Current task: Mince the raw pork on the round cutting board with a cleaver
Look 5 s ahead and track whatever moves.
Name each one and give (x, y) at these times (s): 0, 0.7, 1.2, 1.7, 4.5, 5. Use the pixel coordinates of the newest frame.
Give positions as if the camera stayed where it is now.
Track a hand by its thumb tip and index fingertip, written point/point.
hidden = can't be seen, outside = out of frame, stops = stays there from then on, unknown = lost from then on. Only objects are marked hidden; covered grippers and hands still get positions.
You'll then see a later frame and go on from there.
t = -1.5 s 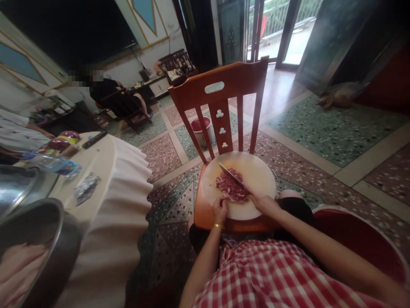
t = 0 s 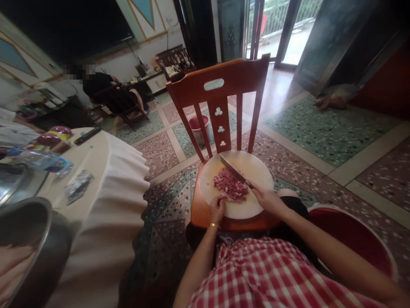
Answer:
steel cleaver: (234, 171) (232, 178) (223, 170) (232, 183) hidden hidden
right hand: (252, 190)/(248, 180) (249, 194)/(243, 184) (247, 197)/(242, 185) (251, 198)/(244, 188) unknown

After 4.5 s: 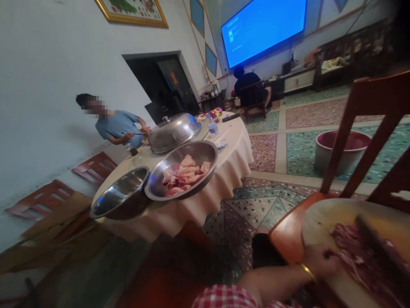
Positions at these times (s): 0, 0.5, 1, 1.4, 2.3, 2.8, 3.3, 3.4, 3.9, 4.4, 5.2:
steel cleaver: hidden hidden outside outside outside (400, 247) outside outside outside outside (408, 251)
pile of chopped raw pork: (370, 259) (370, 259) (370, 259) (370, 259) (378, 247) outside stops
left hand: (337, 262)/(340, 256) (338, 264)/(343, 258) (337, 259)/(345, 260) (336, 249)/(338, 250) (340, 256)/(344, 259) (341, 258)/(347, 262) stops

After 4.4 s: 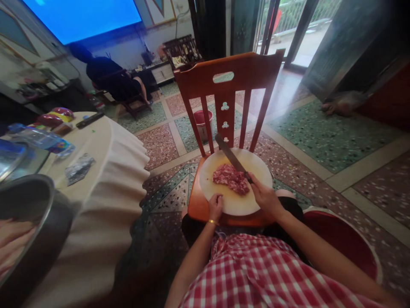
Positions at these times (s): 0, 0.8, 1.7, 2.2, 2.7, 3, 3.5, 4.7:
steel cleaver: (233, 158) (232, 173) (229, 171) (222, 174) (225, 185) (221, 188) (226, 183) (241, 182)
left hand: (220, 198)/(223, 197) (220, 198)/(223, 197) (220, 198)/(223, 198) (220, 198)/(223, 198) (220, 199)/(222, 199) (219, 199)/(222, 199) (218, 200)/(220, 200) (212, 197)/(214, 194)
right hand: (251, 188)/(247, 176) (250, 188)/(246, 178) (245, 190)/(242, 180) (243, 195)/(238, 184) (241, 200)/(236, 190) (240, 202)/(234, 192) (243, 199)/(238, 189) (255, 189)/(252, 183)

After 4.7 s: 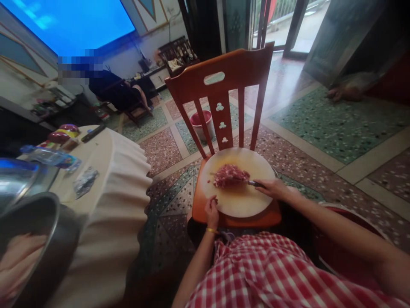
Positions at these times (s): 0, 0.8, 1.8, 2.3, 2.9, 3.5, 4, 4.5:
steel cleaver: (242, 181) (227, 162) (225, 177) (234, 157) (239, 172) (244, 168) (228, 162) (225, 157)
left hand: (213, 200)/(216, 196) (225, 198)/(228, 195) (211, 196)/(214, 193) (222, 201)/(225, 198) (229, 203)/(233, 201) stops
right hand: (257, 188)/(253, 182) (245, 188)/(242, 176) (244, 194)/(239, 183) (251, 188)/(248, 176) (257, 191)/(254, 181) (254, 190)/(253, 183) (246, 184)/(242, 172) (245, 188)/(240, 177)

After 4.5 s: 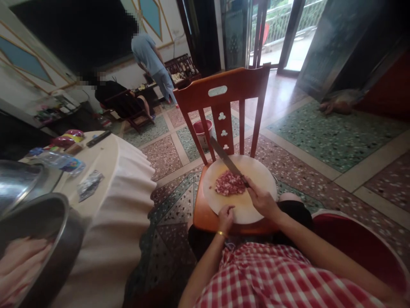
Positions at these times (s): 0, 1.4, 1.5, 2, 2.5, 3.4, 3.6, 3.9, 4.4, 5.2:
steel cleaver: (229, 163) (234, 167) (236, 175) (240, 177) (239, 165) (242, 179) (241, 165) (243, 168) (246, 167) (248, 177)
right hand: (249, 192)/(243, 181) (254, 192)/(250, 182) (255, 194)/(251, 184) (255, 192)/(250, 184) (256, 189)/(252, 179) (258, 193)/(253, 185) (258, 188)/(254, 179) (260, 188)/(256, 180) (262, 189)/(260, 180) (265, 191)/(261, 184)

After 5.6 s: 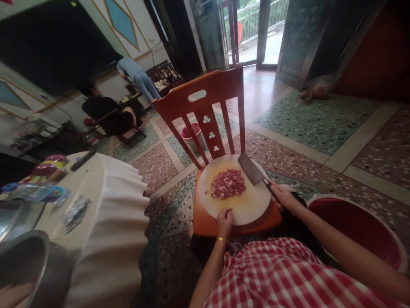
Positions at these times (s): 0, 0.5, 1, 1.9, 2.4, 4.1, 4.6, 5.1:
steel cleaver: (253, 172) (230, 184) (229, 172) (228, 186) (229, 183) (241, 172) (244, 177) (237, 163)
pile of chopped raw pork: (227, 184) (224, 188) (225, 186) (225, 186) (225, 186) (225, 186) (230, 183) (238, 179)
left hand: (228, 212)/(232, 210) (227, 214)/(231, 211) (227, 215)/(232, 211) (227, 214)/(232, 211) (205, 197)/(207, 193) unknown
right hand: (269, 186)/(267, 180) (249, 194)/(243, 187) (247, 192)/(242, 181) (246, 196)/(239, 188) (248, 199)/(244, 190) (250, 195)/(245, 188) (256, 196)/(250, 187) (260, 186)/(254, 173)

